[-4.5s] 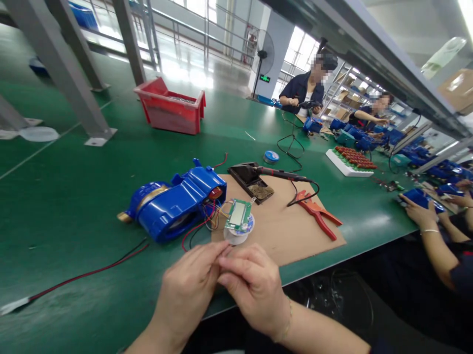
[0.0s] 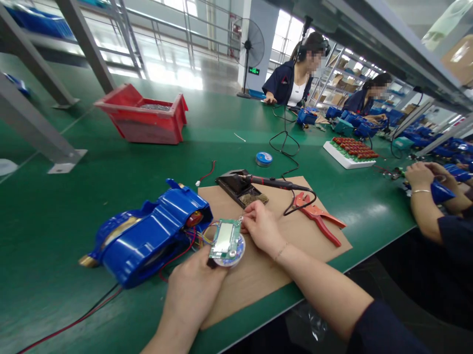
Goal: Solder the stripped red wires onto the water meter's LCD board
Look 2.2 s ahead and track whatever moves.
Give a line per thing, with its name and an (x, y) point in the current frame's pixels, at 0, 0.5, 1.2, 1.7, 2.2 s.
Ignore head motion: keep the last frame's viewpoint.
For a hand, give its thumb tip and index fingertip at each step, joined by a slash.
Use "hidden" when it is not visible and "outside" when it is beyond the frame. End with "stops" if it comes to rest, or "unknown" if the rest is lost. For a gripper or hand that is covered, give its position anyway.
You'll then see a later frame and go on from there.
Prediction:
blue water meter body: (150, 236) (150, 236) (150, 236) (153, 236) (163, 231)
stripped red wire: (176, 260) (168, 292) stops
left hand: (225, 256)/(221, 260) (190, 306)/(200, 299) (165, 267)/(120, 234) (149, 270)/(125, 231) (153, 258)/(133, 227)
right hand: (242, 220)/(245, 215) (265, 226)/(270, 227) (224, 283)/(246, 220) (230, 277)/(245, 220) (237, 278)/(247, 221)

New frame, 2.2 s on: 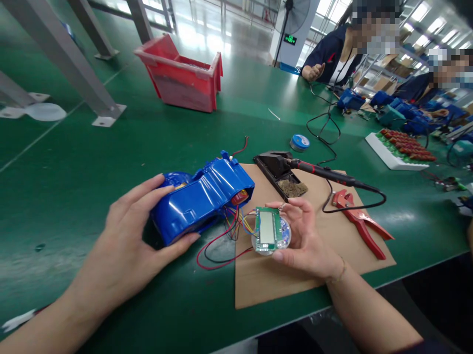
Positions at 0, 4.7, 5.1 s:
green LCD circuit board: (268, 228) (260, 221) (262, 220)
white solder spool: (272, 240) (262, 227) (260, 231)
left hand: (186, 224)/(168, 189) (184, 230)/(168, 189) (202, 220)/(183, 184)
right hand: (273, 265)/(289, 206) (272, 260)/(271, 196) (273, 258)/(272, 196)

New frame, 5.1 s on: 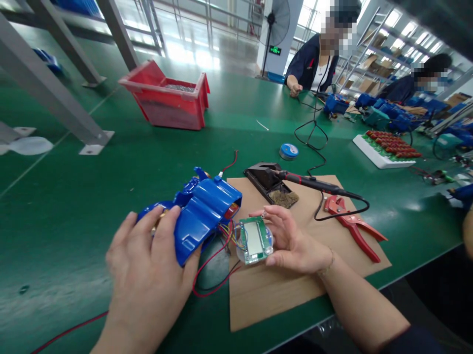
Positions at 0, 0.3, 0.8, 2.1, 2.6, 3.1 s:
left hand: (194, 244)/(174, 210) (200, 240)/(175, 208) (184, 265)/(188, 220) (239, 222)/(240, 224) (249, 211)/(246, 203) (263, 211)/(259, 203)
right hand: (268, 277)/(263, 213) (271, 276)/(266, 211) (267, 278)/(269, 205) (260, 275)/(262, 214) (259, 276)/(259, 217) (259, 275)/(262, 212)

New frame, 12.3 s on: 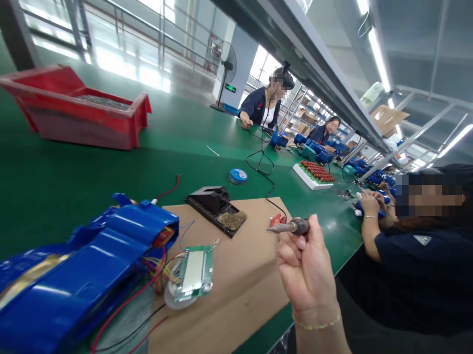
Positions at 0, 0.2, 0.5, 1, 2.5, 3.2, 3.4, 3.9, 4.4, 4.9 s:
green LCD circuit board: (195, 270) (195, 270) (195, 270) (195, 270) (195, 270) (192, 275) (193, 274) (190, 279) stops
soldering iron: (293, 227) (297, 232) (294, 247) (290, 242) (257, 232) (237, 224) (233, 222) (232, 223) (236, 225) (221, 226)
stripped red wire: (107, 325) (107, 325) (107, 325) (107, 325) (148, 339) (161, 343) (166, 346) outside outside outside
right hand: (318, 206)/(301, 233) (322, 218)/(303, 240) (333, 236)/(300, 252) (318, 228)/(293, 241) (282, 215)/(263, 228) (256, 211)/(244, 232) (251, 210)/(240, 230) (249, 212)/(237, 226) (251, 210)/(237, 220) (239, 209)/(223, 217)

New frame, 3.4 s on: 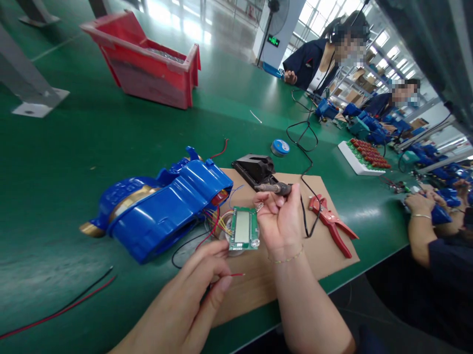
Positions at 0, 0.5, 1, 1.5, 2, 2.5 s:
soldering iron: (278, 189) (276, 190) (280, 193) (265, 190) (262, 181) (272, 184)
stripped red wire: (225, 275) (223, 282) (222, 281) (226, 288) (224, 277) (223, 267)
left hand: (223, 283)/(227, 281) (218, 288)/(225, 281) (215, 288)/(217, 290) (223, 292)/(217, 301) (226, 280)/(223, 294) (213, 276)/(220, 271)
right hand: (297, 180)/(285, 198) (294, 182)/(282, 194) (296, 181)/(283, 188) (283, 177)/(269, 182) (281, 171)/(268, 181) (295, 173)/(279, 181)

